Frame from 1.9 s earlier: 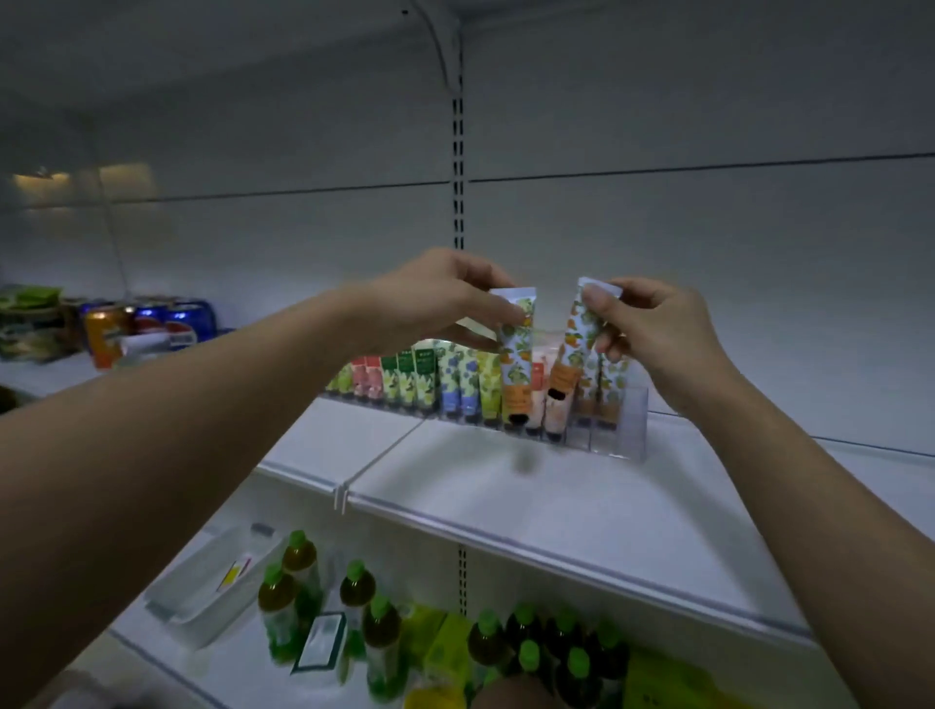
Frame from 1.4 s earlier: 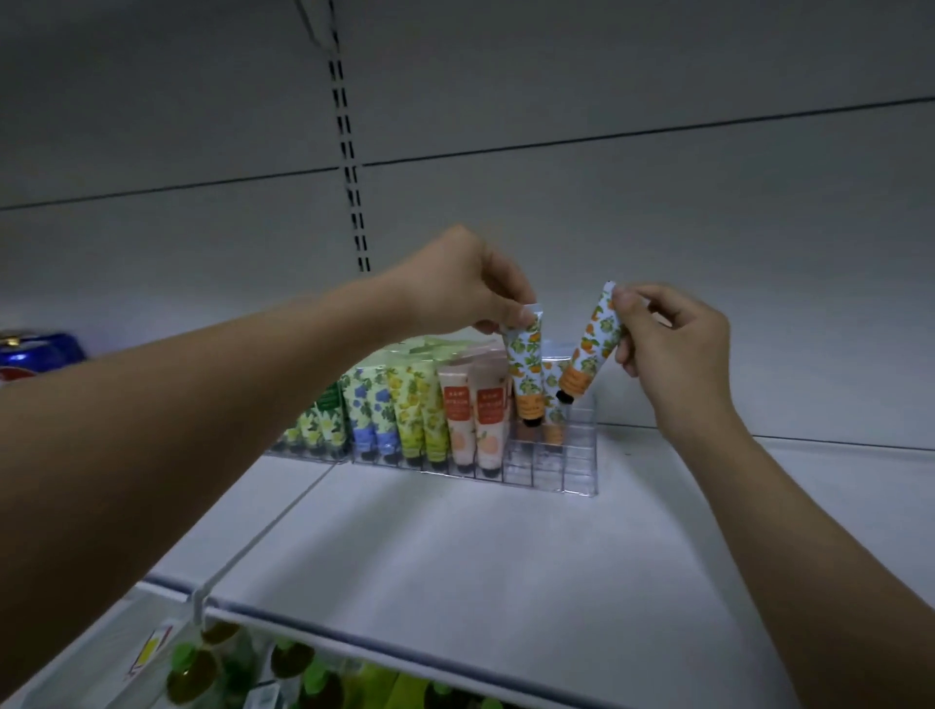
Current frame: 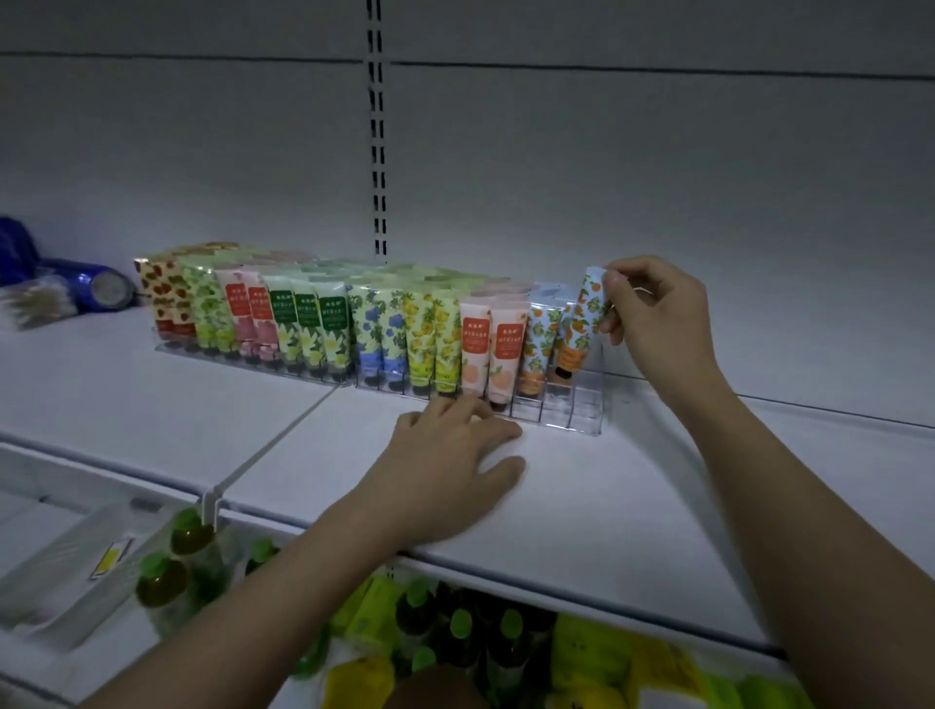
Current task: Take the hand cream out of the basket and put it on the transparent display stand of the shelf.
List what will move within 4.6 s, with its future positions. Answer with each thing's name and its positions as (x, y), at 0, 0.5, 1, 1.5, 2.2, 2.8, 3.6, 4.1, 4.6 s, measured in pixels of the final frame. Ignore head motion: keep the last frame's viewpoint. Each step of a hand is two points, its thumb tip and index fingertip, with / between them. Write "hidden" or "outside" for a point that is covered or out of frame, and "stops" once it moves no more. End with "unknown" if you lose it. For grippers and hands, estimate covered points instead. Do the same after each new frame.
orange-print blue hand cream tube: (581, 323) (569, 347) hidden hidden hidden hidden hidden (563, 348) (563, 348)
orange-print blue hand cream tube: hidden hidden hidden outside outside outside outside (268, 405) (534, 312)
orange-print blue hand cream tube: hidden hidden hidden outside outside outside outside (377, 451) (638, 297)
left hand: (523, 449)/(525, 420) (517, 448)/(517, 424) (356, 408)/(361, 383) outside outside outside outside (271, 394)/(273, 388) (555, 306)/(530, 277)
right hand: (612, 275)/(601, 278) (599, 289)/(588, 292) (452, 298)/(442, 311) outside outside outside outside (334, 403)/(361, 417) (644, 252)/(636, 281)

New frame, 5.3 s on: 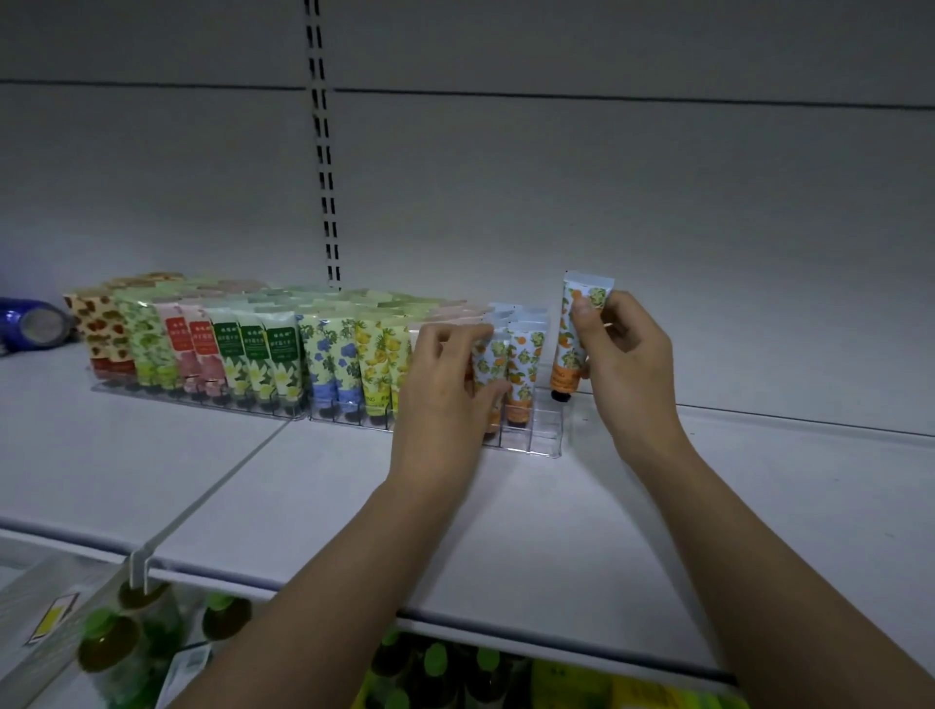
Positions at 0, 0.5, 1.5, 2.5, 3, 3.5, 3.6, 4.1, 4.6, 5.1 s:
orange-print blue hand cream tube: (577, 336) (543, 356) (519, 392) stops
green floral hand cream tube: hidden hidden hidden hidden outside outside outside outside outside (572, 254)
green floral hand cream tube: hidden hidden hidden hidden hidden outside outside outside (370, 452) (586, 315)
left hand: (504, 379)/(494, 325) (498, 390)/(486, 320) (385, 358)/(358, 310) outside outside outside outside outside (224, 329)/(253, 327) (548, 193)/(550, 189)
right hand: (580, 294)/(568, 311) (542, 325)/(554, 311) (441, 271)/(436, 286) outside outside outside outside outside (419, 324)/(396, 344) (619, 257)/(601, 268)

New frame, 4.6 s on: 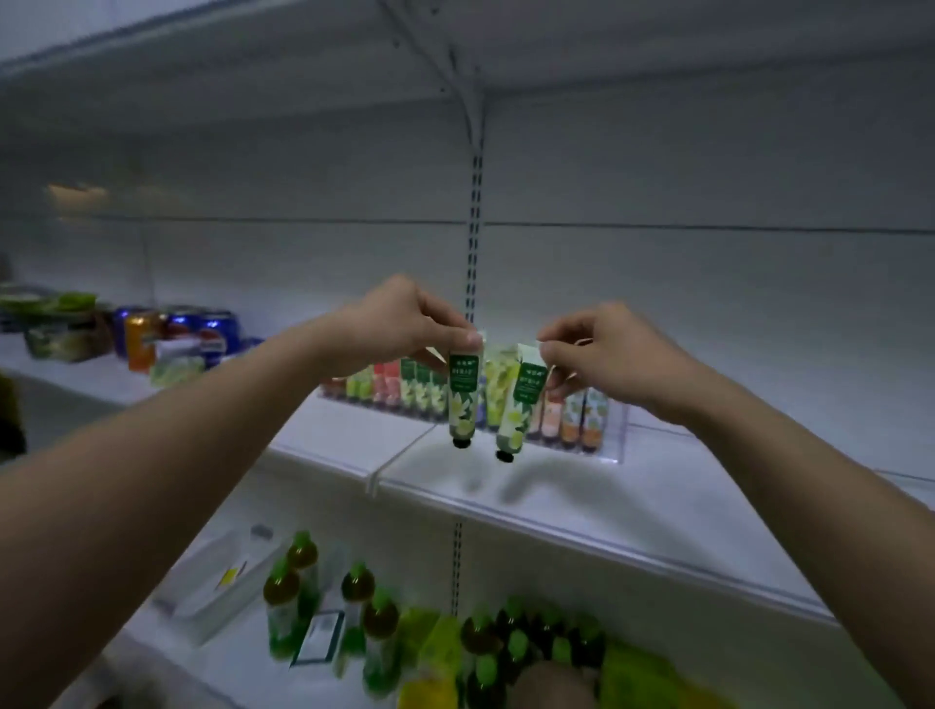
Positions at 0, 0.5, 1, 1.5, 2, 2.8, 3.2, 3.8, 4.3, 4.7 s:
green floral hand cream tube: (463, 389) (606, 331) (627, 347) (623, 382) (616, 400) hidden hidden hidden hidden (625, 397)
green floral hand cream tube: (522, 402) (643, 363) (620, 401) hidden hidden hidden hidden hidden hidden hidden
green floral hand cream tube: outside outside outside outside outside outside outside outside outside (374, 552)
green floral hand cream tube: hidden hidden hidden hidden hidden hidden hidden hidden outside (326, 557)
left hand: (478, 344)/(480, 346) (612, 290)/(613, 288) (632, 311)/(635, 308) (641, 348)/(644, 343) (633, 359)/(636, 352) (279, 511)/(278, 519) outside outside outside (332, 528)/(337, 524)
right hand: (546, 349)/(537, 355) (665, 326)/(654, 333) (630, 365)/(629, 370) (647, 451)/(647, 439) (647, 452)/(649, 441) (313, 537)/(312, 554) outside outside outside (373, 514)/(373, 516)

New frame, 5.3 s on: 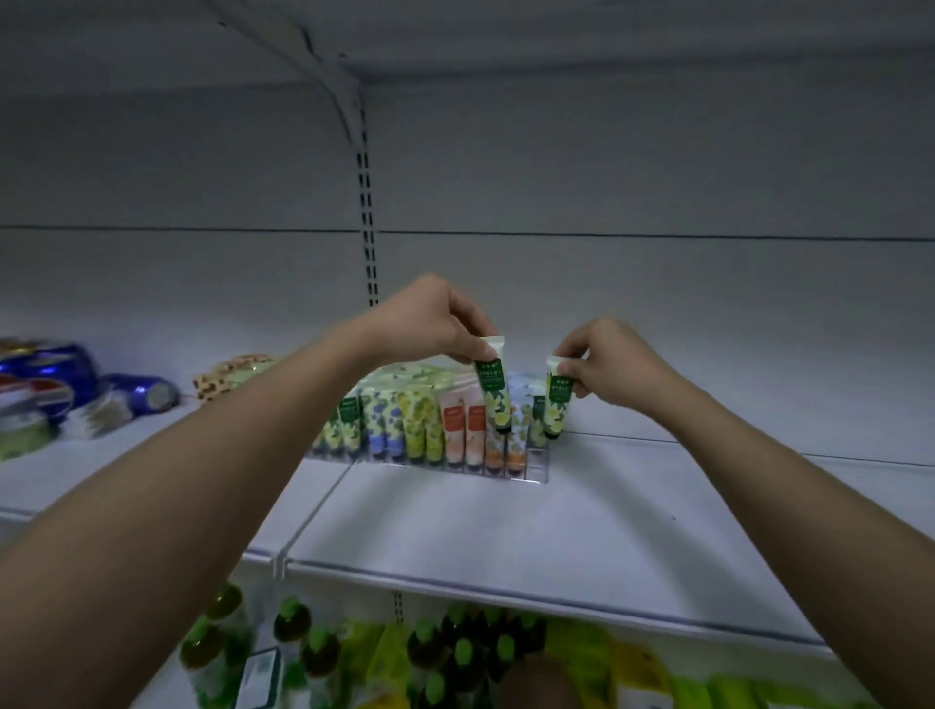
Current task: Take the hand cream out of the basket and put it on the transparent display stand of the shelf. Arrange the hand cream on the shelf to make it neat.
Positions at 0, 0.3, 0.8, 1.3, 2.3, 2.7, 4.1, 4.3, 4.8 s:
green floral hand cream tube: (558, 398) (546, 409) (541, 433) (541, 421) (541, 399) stops
green floral hand cream tube: (494, 384) (521, 374) (531, 378) (542, 422) (541, 436) stops
left hand: (490, 356)/(496, 345) (518, 346)/(524, 337) (526, 351)/(532, 341) (552, 395)/(555, 382) (509, 338)/(516, 334) (511, 371)/(512, 369) stops
right hand: (557, 364)/(554, 370) (549, 378)/(543, 379) (548, 396)/(545, 403) (573, 479)/(585, 455) (539, 329)/(535, 333) (528, 360)/(522, 361) (520, 368)/(515, 368) stops

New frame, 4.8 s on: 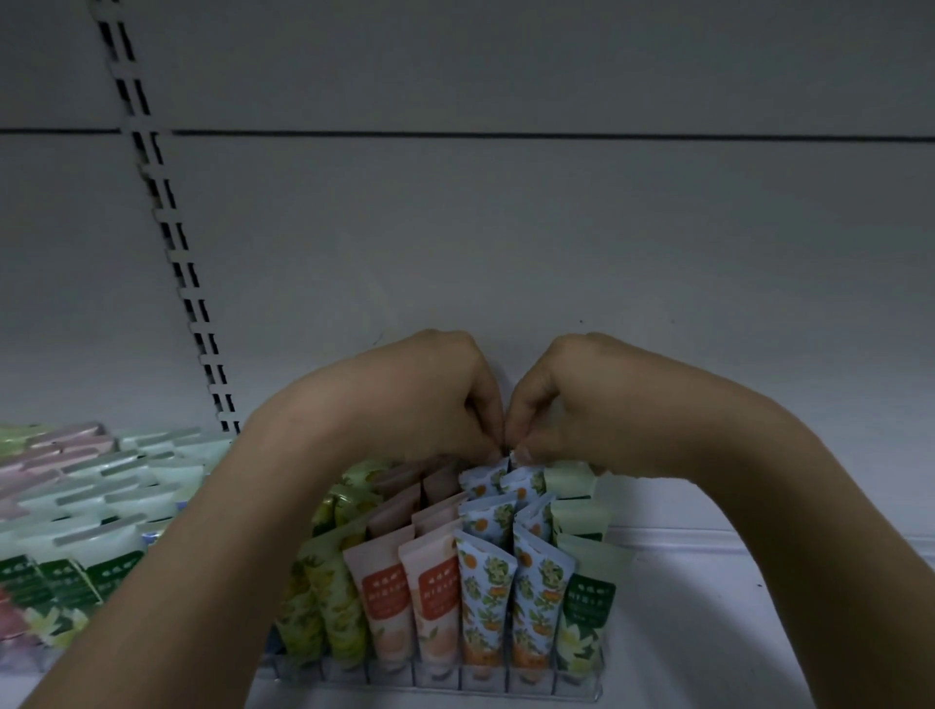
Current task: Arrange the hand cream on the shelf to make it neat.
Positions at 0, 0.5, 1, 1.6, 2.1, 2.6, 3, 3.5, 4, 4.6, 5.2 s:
left hand: (503, 449)/(510, 447) (487, 430)/(504, 426) (502, 415)/(507, 416) (533, 460)/(535, 462) (515, 495)/(514, 494) (535, 484)/(519, 477) (544, 495)/(539, 497) (541, 493)/(540, 496) (533, 491)/(545, 493) (510, 492)/(532, 487) (522, 492)/(517, 469)
right hand: (515, 449)/(504, 452) (517, 444)/(515, 436) (543, 430)/(537, 429) (564, 463)/(554, 469) (522, 505)/(520, 512) (544, 487)/(541, 481) (569, 502)/(559, 501) (567, 493)/(568, 499) (566, 498)/(560, 500) (536, 488)/(537, 489) (565, 509)/(574, 504)

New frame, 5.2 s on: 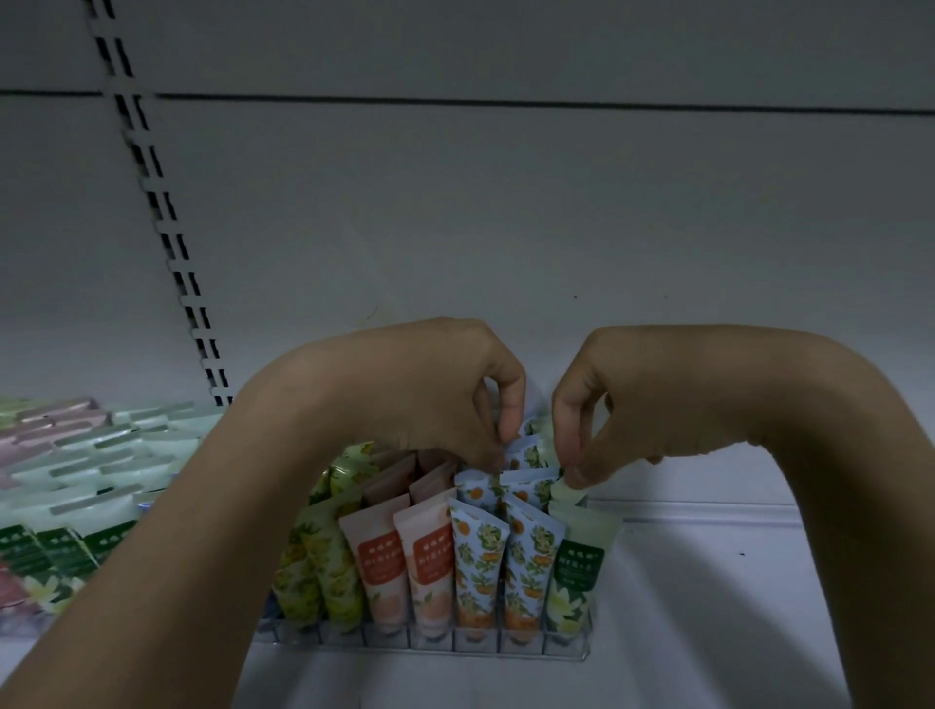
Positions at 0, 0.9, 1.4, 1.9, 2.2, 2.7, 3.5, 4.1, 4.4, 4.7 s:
orange-print blue hand cream tube: (530, 563) (531, 589) (523, 578) (525, 577) (526, 577) (525, 574) stops
pink peach hand cream tube: hidden hidden hidden hidden hidden hidden (426, 445) (445, 422) stops
left hand: (515, 464)/(510, 441) (492, 506)/(494, 504) (479, 498)/(487, 498) (509, 518)/(504, 514) (528, 519)/(509, 510) (529, 497)/(510, 502) (332, 383)/(334, 390) (425, 416)/(438, 407) (435, 410)/(430, 411) (430, 419)/(403, 419)
right hand: (557, 480)/(565, 475) (514, 511)/(529, 494) (526, 515)/(521, 512) (530, 508)/(515, 493) (588, 514)/(582, 500) (587, 504)/(576, 510) (465, 376)/(457, 384) (455, 404)/(427, 405) (472, 409)/(438, 414) (473, 410)/(440, 410)

